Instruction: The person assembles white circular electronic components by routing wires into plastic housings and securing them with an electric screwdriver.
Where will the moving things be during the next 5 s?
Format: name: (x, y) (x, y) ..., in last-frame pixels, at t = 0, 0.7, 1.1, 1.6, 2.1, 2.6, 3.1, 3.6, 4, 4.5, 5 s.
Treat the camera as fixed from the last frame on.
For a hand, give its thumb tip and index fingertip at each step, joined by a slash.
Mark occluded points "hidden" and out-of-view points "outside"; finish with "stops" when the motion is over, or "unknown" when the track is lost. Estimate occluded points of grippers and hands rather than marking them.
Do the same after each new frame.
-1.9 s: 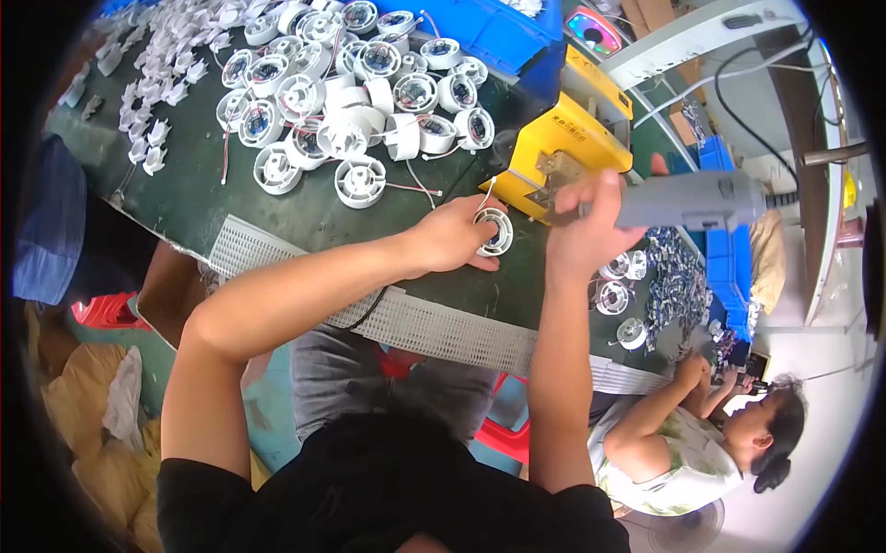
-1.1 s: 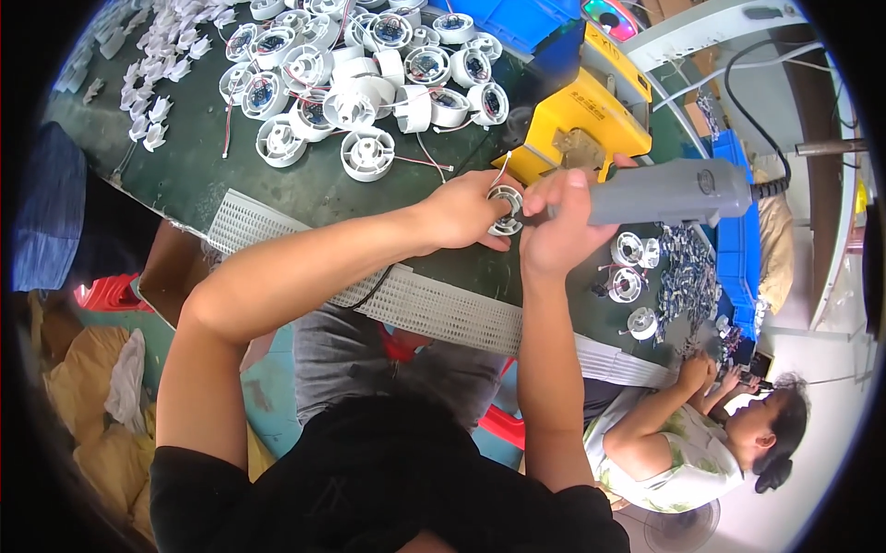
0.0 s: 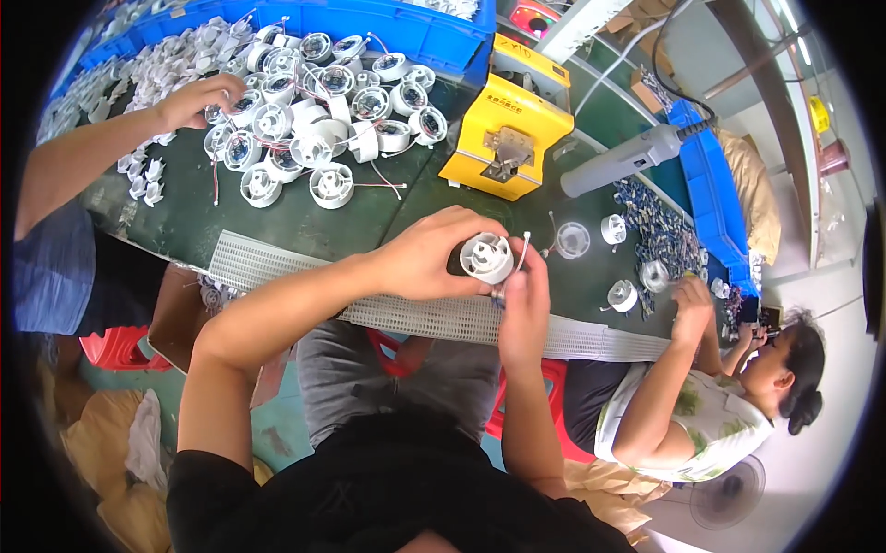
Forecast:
gray electric screwdriver: (620, 160) (620, 160) (620, 160) (620, 160) (620, 160) (620, 160) (615, 110) (619, 159) (612, 117) (596, 175) (579, 174)
white round housing with wires: (486, 257) (475, 257) (471, 241) (469, 224) (466, 226) (456, 228) (452, 218) stops
left hand: (483, 289)/(503, 233) (477, 224)/(493, 227) (469, 210)/(491, 218) (461, 194)/(485, 200) (463, 210)/(497, 194) (463, 233)/(477, 211) (460, 211)/(464, 203) (463, 209)/(471, 201) (461, 212)/(468, 205) (462, 210)/(471, 205) (463, 209)/(476, 204)
right hand: (519, 269)/(514, 242) (489, 262)/(488, 266) (500, 267)/(507, 257) (510, 247)/(519, 233) (473, 236)/(483, 223) (560, 158)/(614, 150) (546, 108)/(582, 92) (555, 139)/(595, 120) (547, 104)/(581, 92) (519, 159)/(559, 136) (491, 171)/(530, 144)

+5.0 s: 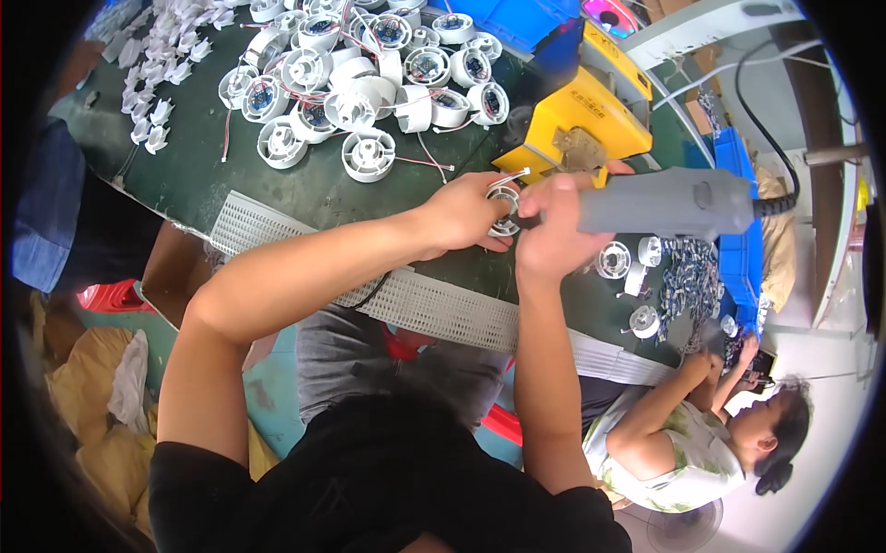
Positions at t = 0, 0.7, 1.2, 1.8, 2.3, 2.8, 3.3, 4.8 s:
gray electric screwdriver: (651, 203) (683, 182) stops
white round housing with wires: (612, 259) (612, 259) (590, 277) (576, 300) (573, 300) (574, 298) (574, 307) (512, 235)
left hand: (510, 203)/(522, 199) (463, 257)/(474, 249) (456, 237)/(478, 217) (396, 232)/(411, 217) (379, 258)/(383, 245) (385, 257)/(391, 245) (615, 78)/(606, 68) (515, 197)/(531, 214)
right hand: (561, 177)/(605, 155) (608, 229)/(637, 209) (571, 270)/(591, 252) (563, 293)/(583, 274) (558, 292)/(579, 272) (559, 289)/(578, 269) (572, 295)/(572, 274) (522, 229)/(532, 230)

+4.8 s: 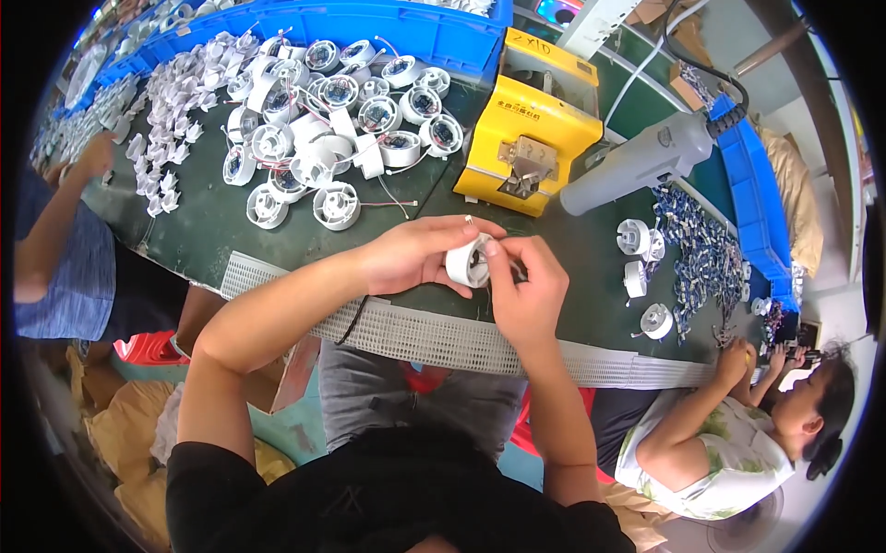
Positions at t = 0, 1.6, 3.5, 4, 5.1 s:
white round housing with wires: (471, 260) (465, 262) (404, 173) hidden hidden
white round housing with wires: (633, 236) (633, 236) (633, 236) (528, 267) (470, 259)
left hand: (472, 222)/(500, 235) (474, 269)/(493, 247) (399, 194)/(416, 159) (499, 257)/(517, 258) (454, 271)/(482, 244)
right hand: (490, 252)/(500, 250) (570, 205)/(612, 184) (543, 217)/(587, 175) (526, 283)/(553, 267) (516, 270)/(516, 243)

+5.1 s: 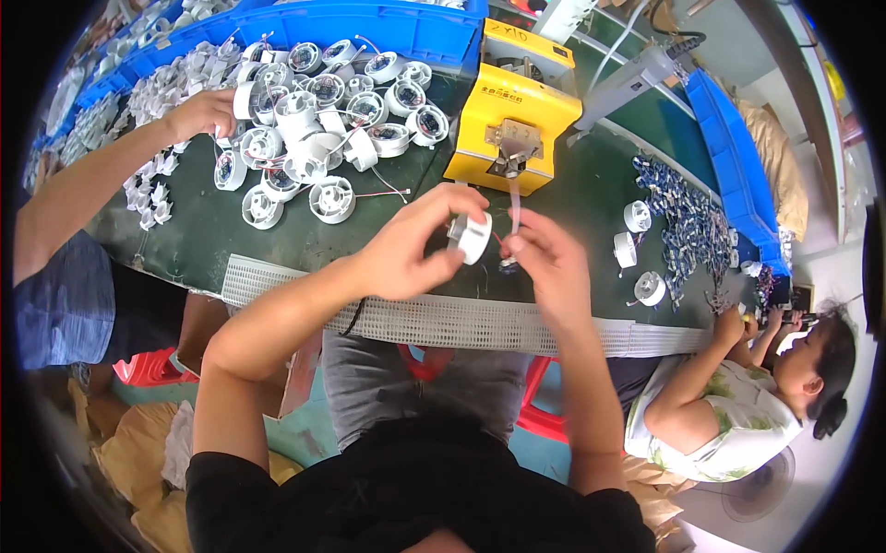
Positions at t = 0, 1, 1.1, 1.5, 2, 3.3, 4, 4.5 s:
gray electric screwdriver: (626, 86) (626, 86) (626, 86) (626, 86) (626, 86) (662, 115) (582, 167) (566, 168)
white round housing with wires: (469, 236) (469, 234) (470, 236) (469, 232) (469, 227) (455, 232) stops
left hand: (455, 250)/(480, 221) (461, 205)/(488, 208) (464, 207)/(491, 207) (449, 209)/(473, 208) (459, 212)/(497, 192) (465, 231)/(474, 217) (464, 218)/(479, 210) (463, 219)/(479, 215)
right hand: (512, 245)/(510, 221) (498, 250)/(503, 256) (497, 249)/(503, 254) (498, 253)/(511, 232) (490, 236)/(498, 220) (588, 101)/(632, 83) (507, 166)/(558, 130) (496, 172)/(541, 137)

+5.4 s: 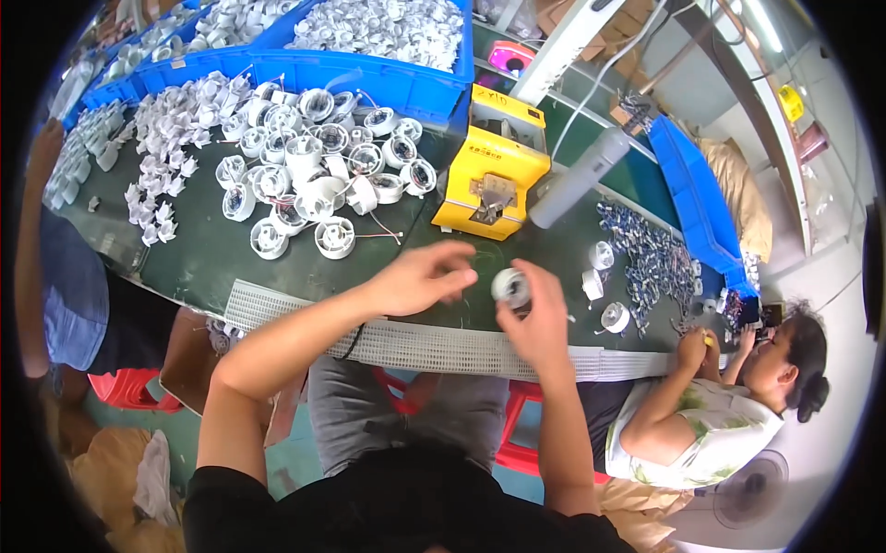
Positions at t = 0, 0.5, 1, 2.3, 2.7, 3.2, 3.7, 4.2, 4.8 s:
gray electric screwdriver: (580, 178) (580, 178) (580, 178) (580, 178) (580, 178) (580, 178) (599, 151) (612, 177) (573, 210)
white round housing with wires: (511, 288) (459, 266) (450, 260) (444, 258) (440, 260) (444, 273) (442, 258) stops
left hand: (471, 272)/(475, 260) (457, 287)/(477, 250) (450, 234)/(468, 233) (429, 248)/(468, 231) (430, 249)/(473, 230) (454, 274)/(473, 256) (449, 253)/(461, 246) stops
right hand: (509, 306)/(519, 269) (503, 268)/(501, 252) (467, 273)/(467, 278) (455, 265)/(455, 247) (448, 271)/(454, 255) (538, 201)/(578, 188) (543, 148)/(564, 133) (549, 161)/(571, 149) (510, 197)/(537, 176)

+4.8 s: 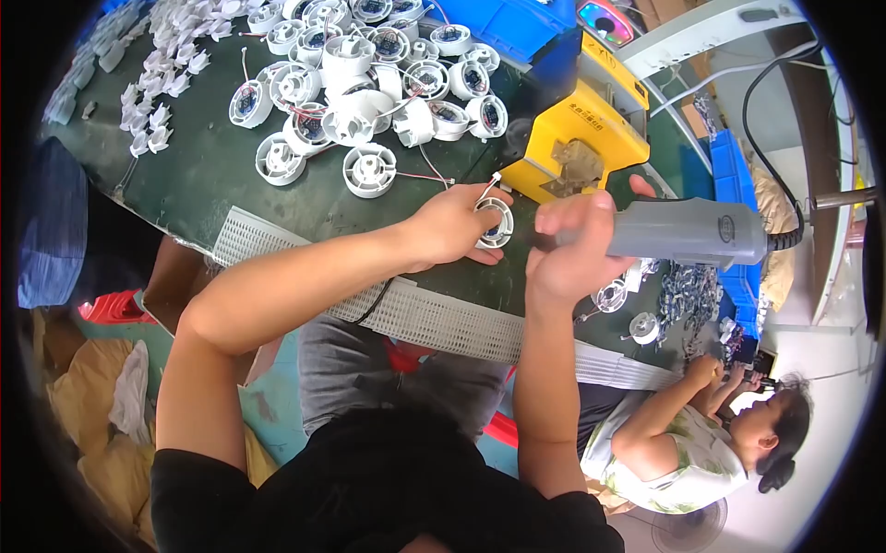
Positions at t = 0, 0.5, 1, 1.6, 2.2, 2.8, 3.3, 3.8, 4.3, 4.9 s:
gray electric screwdriver: (670, 232) (651, 216) (701, 190) (701, 190) (701, 190) (701, 190) (701, 190) (701, 190) (705, 169) (719, 187)
white round housing with wires: (491, 223) (491, 223) (462, 152) (314, 106) stops
white round housing with wires: (609, 294) (609, 294) (609, 294) (496, 271) (496, 248) (502, 244) (496, 231) (507, 241) (494, 240) (496, 230)
left hand: (500, 214)/(510, 207) (501, 214)/(509, 209) (465, 171)/(484, 136) (530, 248)/(534, 270) (513, 210)/(522, 233) (514, 219)/(532, 227) (499, 218)/(532, 210) (514, 239)/(551, 210) (507, 239)/(520, 228) (504, 223)/(513, 217)
right hand: (604, 190)/(637, 172) (579, 183)/(603, 164) (598, 236)/(642, 224) (527, 291)/(552, 257) (513, 291)/(516, 298) (542, 275)/(557, 263) (530, 263)/(538, 244) (520, 248)/(546, 231) (657, 162)/(691, 166) (650, 155)/(664, 144)

